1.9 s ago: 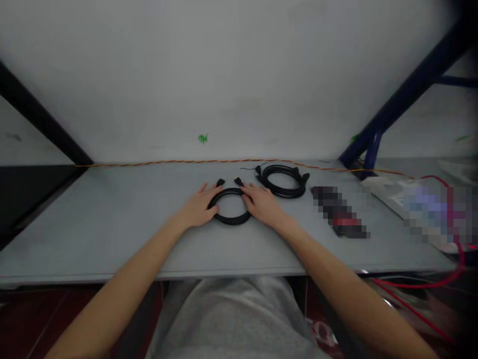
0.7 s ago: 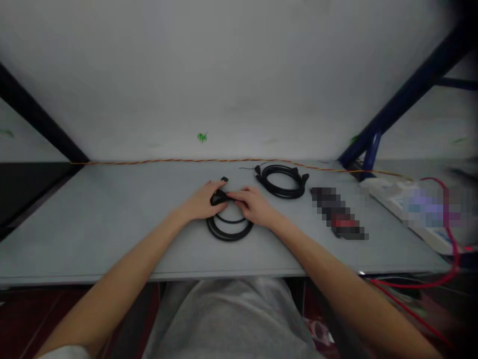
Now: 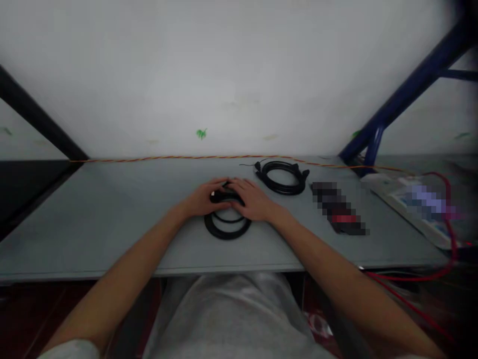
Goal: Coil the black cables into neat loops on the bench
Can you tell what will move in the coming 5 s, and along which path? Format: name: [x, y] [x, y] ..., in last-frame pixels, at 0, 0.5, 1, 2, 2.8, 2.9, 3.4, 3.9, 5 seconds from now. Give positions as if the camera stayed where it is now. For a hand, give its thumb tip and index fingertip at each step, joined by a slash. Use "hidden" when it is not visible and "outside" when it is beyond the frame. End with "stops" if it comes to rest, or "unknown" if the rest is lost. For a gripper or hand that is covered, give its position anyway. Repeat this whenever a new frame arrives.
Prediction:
left hand: [230, 206]/[227, 197] [221, 193]/[219, 195] [223, 198]/[226, 192] [224, 197]/[225, 191] [213, 232]/[220, 215] [212, 233]/[221, 215] [215, 239]/[222, 200] [213, 227]/[219, 205] [214, 230]/[225, 196]
right hand: [231, 203]/[225, 187] [232, 194]/[235, 196] [235, 193]/[234, 195] [235, 238]/[234, 215] [239, 237]/[232, 209] [238, 238]/[233, 198] [241, 232]/[238, 200] [242, 235]/[242, 203] [241, 232]/[238, 202]

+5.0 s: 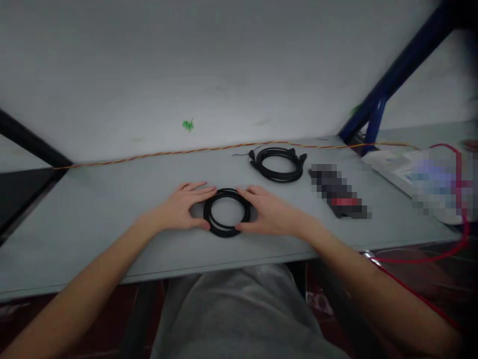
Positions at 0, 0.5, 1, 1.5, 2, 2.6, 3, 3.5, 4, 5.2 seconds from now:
thin black twist tie: [240, 155] [240, 155] [240, 155] [237, 154] [232, 156] [241, 180] [246, 185] [240, 181] [228, 203] [231, 186]
left hand: [209, 229]/[219, 192] [211, 227]/[222, 188] [238, 209]/[242, 189] [233, 201]/[245, 193] [231, 199]/[240, 197] [219, 199]/[234, 192] [222, 196]/[230, 194] [217, 197]/[230, 192] [216, 197]/[230, 192] [217, 198]/[229, 196]
right hand: [238, 229]/[232, 197] [237, 230]/[231, 196] [236, 230]/[231, 198] [242, 154]/[238, 152] [234, 153]/[233, 151] [246, 179]/[237, 174] [258, 185]/[258, 185] [250, 191]/[247, 185] [235, 207]/[230, 199] [229, 178]/[231, 177]

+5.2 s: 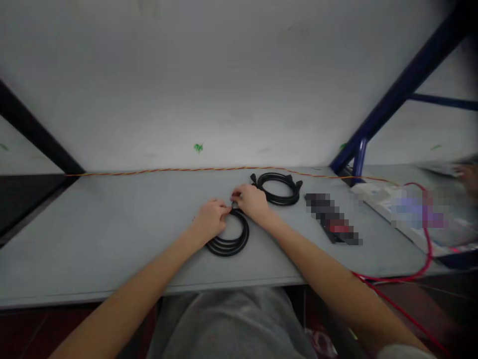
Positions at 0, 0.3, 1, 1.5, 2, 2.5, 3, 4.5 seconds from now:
left hand: [221, 215]/[232, 213] [223, 213]/[233, 212] [224, 212]/[233, 207] [221, 212]/[235, 206] [224, 211]/[231, 201] [223, 213]/[232, 208] stops
right hand: [233, 196]/[235, 196] [236, 194]/[239, 187] [242, 202]/[240, 202] [237, 204]/[236, 204] [238, 201]/[239, 202] [241, 201]/[240, 201] [238, 214]/[237, 216] [235, 214]/[236, 212]

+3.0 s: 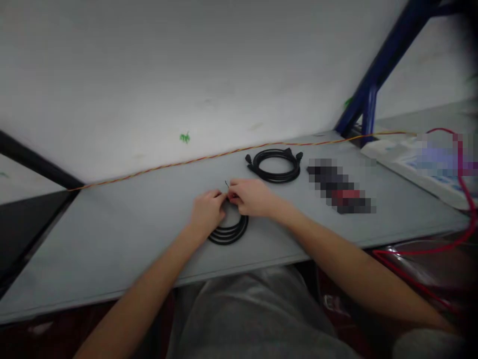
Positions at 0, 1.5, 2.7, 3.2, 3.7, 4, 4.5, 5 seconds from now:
right hand: [235, 201]/[234, 203] [232, 202]/[233, 199] [230, 193]/[232, 193] [223, 193]/[225, 195] [232, 202]/[224, 188] [232, 200]/[229, 195] [228, 191]/[227, 191] [228, 192]/[231, 195]

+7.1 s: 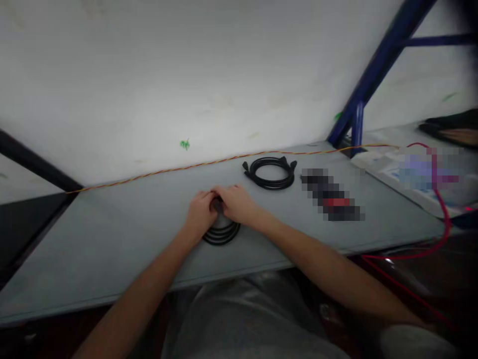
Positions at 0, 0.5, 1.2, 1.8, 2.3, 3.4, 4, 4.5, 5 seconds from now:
black coiled cable: [220, 221] [220, 221] [220, 220] [227, 212] [234, 213] [234, 212] [236, 211] stops
left hand: [211, 203]/[220, 199] [213, 203]/[221, 200] [218, 203]/[225, 201] [214, 214]/[215, 193] [226, 223]/[221, 199] [223, 229]/[220, 205] [226, 204]/[224, 198] stops
right hand: [223, 203]/[214, 195] [223, 203]/[212, 191] [225, 205]/[221, 197] [234, 184]/[235, 186] [224, 196]/[221, 193] [228, 197]/[228, 196] [238, 198]/[238, 196] [252, 149]/[255, 152] [257, 161]/[259, 159]

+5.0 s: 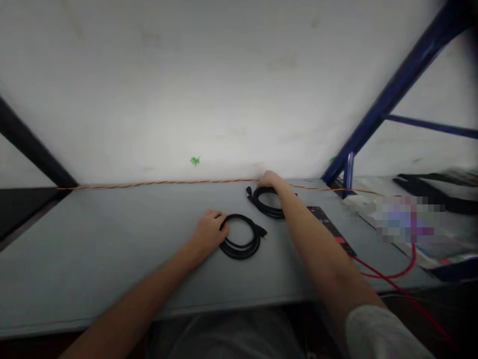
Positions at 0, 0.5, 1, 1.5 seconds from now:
thin black twist tie: hidden [255, 180] [235, 210] [232, 206]
right hand: [261, 186]/[262, 184] [258, 182]/[257, 181] [238, 211]/[232, 208] [235, 205]/[235, 201]

